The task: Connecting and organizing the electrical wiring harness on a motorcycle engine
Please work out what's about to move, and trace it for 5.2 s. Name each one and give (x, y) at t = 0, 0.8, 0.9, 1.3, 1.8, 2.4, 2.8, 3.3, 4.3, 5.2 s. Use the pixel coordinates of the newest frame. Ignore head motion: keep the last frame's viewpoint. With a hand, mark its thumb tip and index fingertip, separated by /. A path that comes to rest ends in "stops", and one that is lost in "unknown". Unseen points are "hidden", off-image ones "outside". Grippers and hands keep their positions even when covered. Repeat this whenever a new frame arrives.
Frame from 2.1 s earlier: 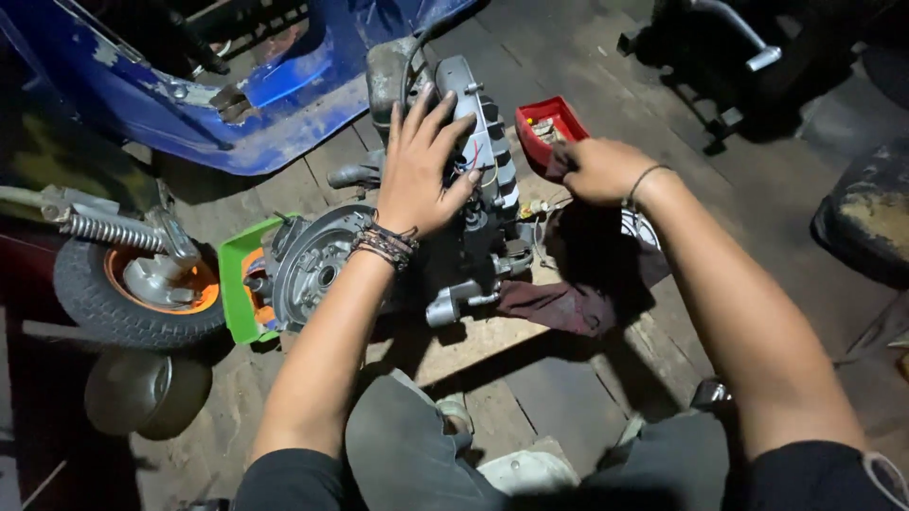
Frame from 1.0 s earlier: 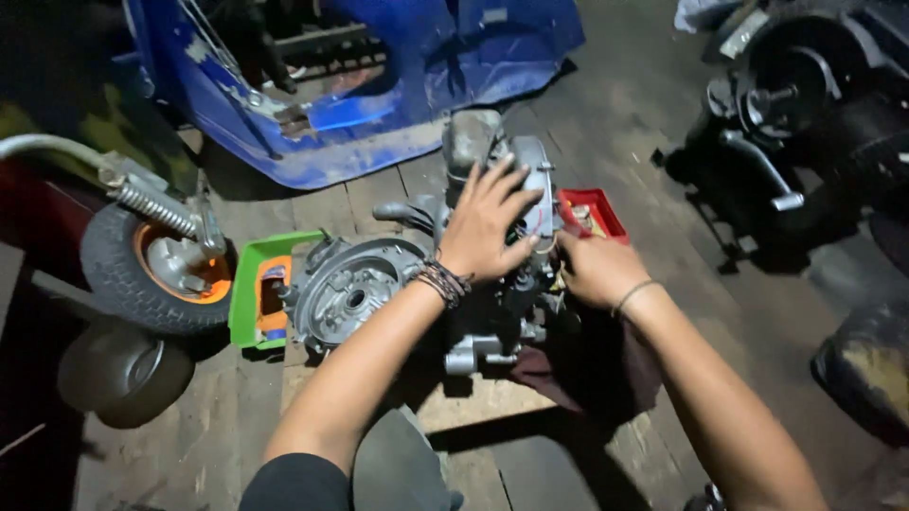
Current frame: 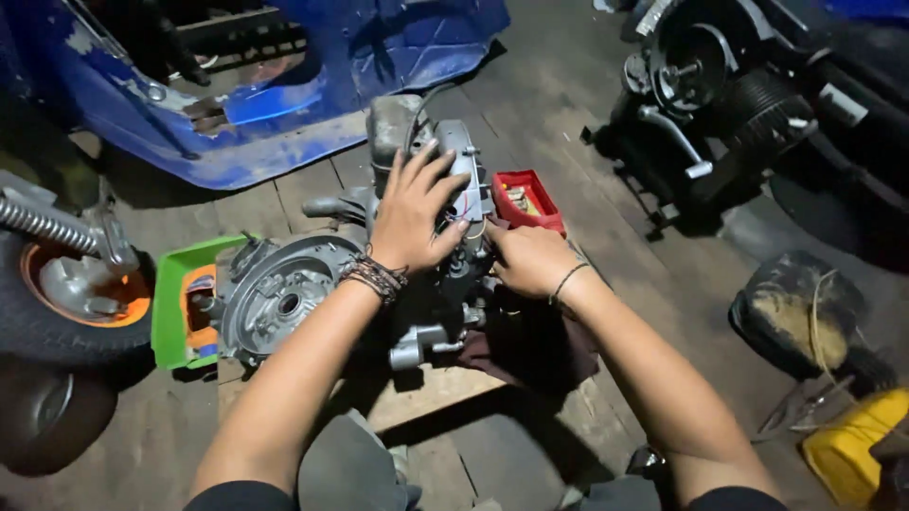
right hand: (497, 266)/(492, 230) (507, 261)/(508, 228) (502, 261)/(503, 225) (497, 273)/(494, 231) (494, 263)/(484, 224) (549, 231)/(545, 219) (503, 283)/(486, 242) (512, 287)/(499, 234) (507, 275)/(505, 242) (500, 275)/(493, 242)

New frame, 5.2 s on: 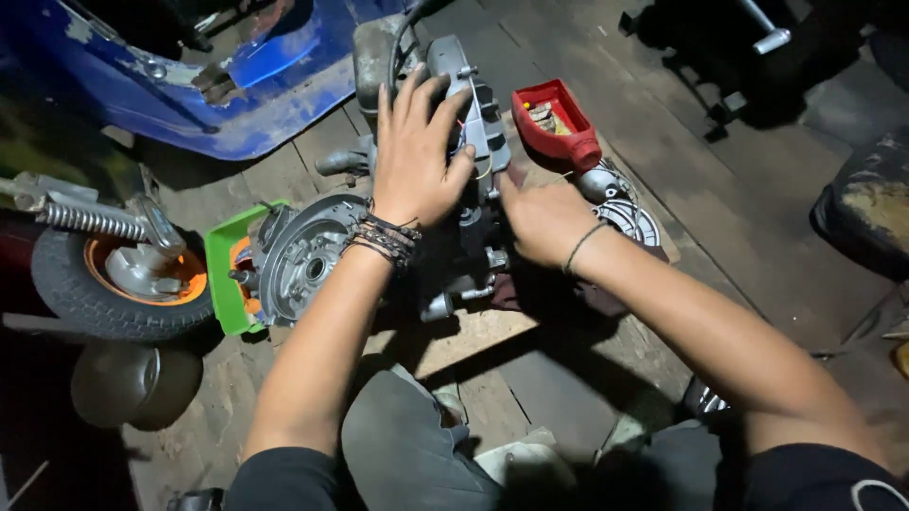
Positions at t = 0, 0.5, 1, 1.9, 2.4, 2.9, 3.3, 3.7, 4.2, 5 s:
maroon rag: (551, 284) (582, 267) (576, 271) (554, 275) (560, 279) (563, 282) (556, 280) (550, 288) (572, 248) (552, 275)
grey scooter engine block: (440, 170) (445, 169) (443, 171) (426, 178) (429, 184) (442, 191) (428, 186) (429, 188) (444, 159) (430, 181)
left hand: (471, 151)/(465, 88) (469, 148)/(463, 86) (471, 151)/(463, 90) (465, 153)/(457, 94) (472, 159)/(466, 98) (473, 158)/(469, 102) (467, 156)/(460, 100) (464, 139)/(449, 110) (470, 138)/(467, 100) (468, 157)/(463, 109)
right hand: (519, 214)/(508, 177) (584, 166)/(596, 113) (574, 170)/(573, 111) (521, 202)/(511, 155) (530, 202)/(516, 159) (528, 175)/(535, 135) (513, 199)/(519, 175) (517, 220)/(513, 173) (557, 154)/(541, 128) (519, 193)/(504, 158)

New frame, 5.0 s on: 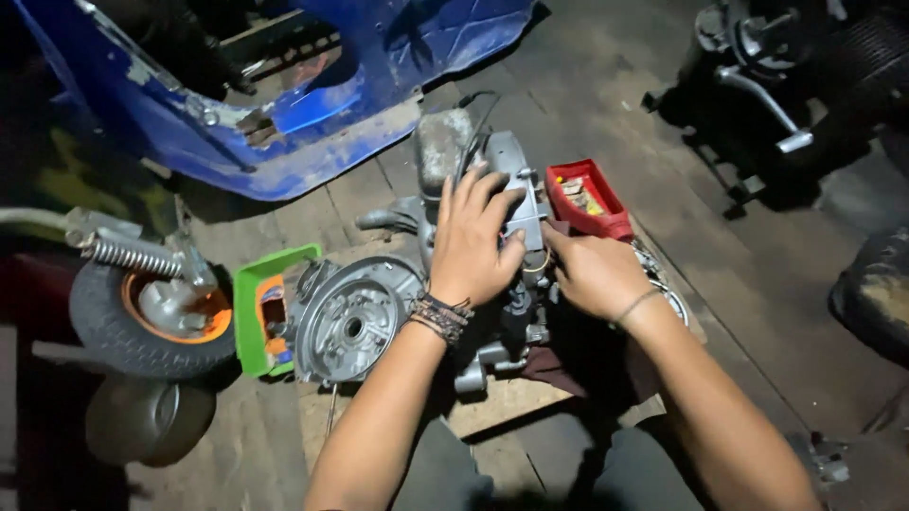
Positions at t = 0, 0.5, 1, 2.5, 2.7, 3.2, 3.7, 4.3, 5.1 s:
maroon rag: (589, 352) (595, 360) (596, 327) (597, 345) (597, 356) (602, 358) (604, 356) (594, 363) (606, 354)
right hand: (561, 268)/(546, 231) (563, 289)/(550, 240) (584, 235)/(567, 224) (563, 264)/(549, 238) (565, 289)/(553, 239) (569, 312)/(555, 255) (560, 298)/(551, 242) (564, 297)/(556, 238) (576, 312)/(567, 250)

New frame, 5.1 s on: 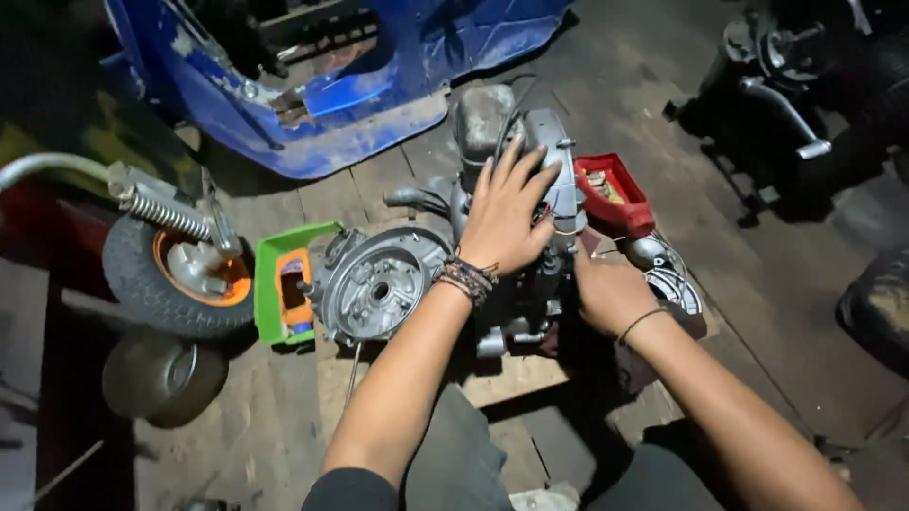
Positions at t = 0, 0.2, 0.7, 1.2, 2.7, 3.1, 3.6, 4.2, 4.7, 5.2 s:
maroon rag: (618, 341) (628, 344) (624, 364) (638, 348) (643, 284) (626, 297) (639, 319) (608, 323) (688, 299) (724, 293)
grey scooter engine block: (514, 227) (515, 230) (516, 231) (521, 229) (540, 212) (525, 221) (520, 220) (506, 222) (529, 216) (549, 214)
left hand: (546, 220)/(557, 164) (546, 223)/(556, 169) (537, 214)/(545, 171) (546, 225)/(545, 177) (584, 226)/(588, 165) (578, 229)/(586, 169) (557, 223)/(563, 169) (544, 223)/(538, 158) (549, 217)/(547, 158) (563, 216)/(557, 161)
right hand: (591, 299)/(584, 239) (580, 282)/(581, 229) (587, 276)/(577, 241) (635, 249)/(642, 200) (595, 234)/(586, 234) (565, 233)/(569, 228) (603, 262)/(608, 235) (613, 247)/(616, 219) (588, 230)/(565, 207) (590, 222)/(576, 193)

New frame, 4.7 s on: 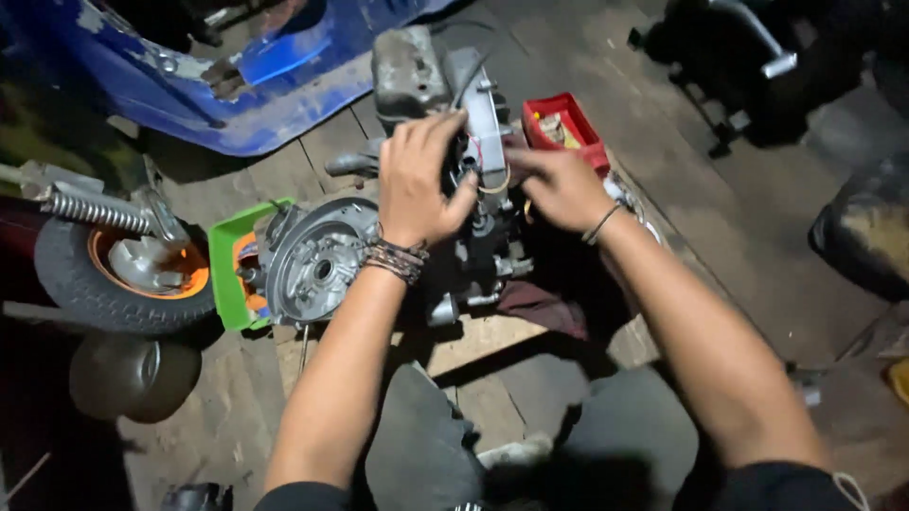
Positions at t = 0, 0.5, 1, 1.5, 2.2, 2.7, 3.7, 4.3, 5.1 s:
maroon rag: (561, 277) (579, 272) (569, 274) (569, 273) (586, 280) stops
small yellow sealant tube: (533, 209) (533, 209) (533, 209) (533, 209) (533, 209) (530, 207) (508, 173) (503, 170) (474, 157)
off-white tube cap: hidden hidden hidden hidden (567, 210) hidden hidden (529, 150) (503, 138)
grey scooter engine block: (447, 182) (464, 179) (451, 174) (454, 174) (449, 182) (431, 192) (443, 191) stops
left hand: (476, 179)/(466, 113) (488, 178)/(477, 115) (484, 178)/(474, 115) (481, 178)/(477, 117) (481, 181)/(470, 119) (475, 177)/(462, 128) (525, 181)/(516, 153) (519, 178)/(512, 157) (490, 163)/(479, 128)
right hand: (531, 187)/(506, 164) (534, 177)/(518, 147) (537, 224)/(522, 169) (549, 189)/(545, 169) (568, 215)/(579, 195) (545, 211)/(552, 193) (525, 159)/(561, 179) (532, 168)/(543, 150) (520, 157)/(508, 129)

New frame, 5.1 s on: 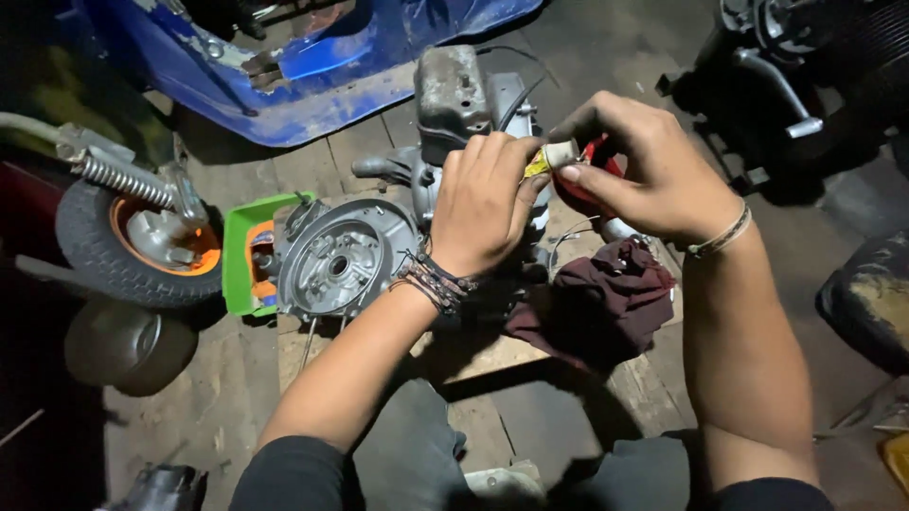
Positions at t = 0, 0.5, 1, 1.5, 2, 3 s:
small yellow sealant tube: (535, 166) (524, 162) (534, 164) (525, 163) (528, 162) (516, 155)
off-white tube cap: (561, 153) (604, 127) (592, 192) (589, 208) (591, 208) (595, 213)
left hand: (544, 175)/(539, 140) (538, 179)/(528, 138) (523, 183)/(529, 156) (515, 178)/(521, 157) (518, 176)/(524, 155) (512, 166)/(510, 151)
right hand: (575, 173)/(567, 144) (599, 143)/(593, 107) (594, 209)/(558, 147) (593, 224)/(550, 154) (594, 227)/(548, 153) (599, 231)/(554, 165)

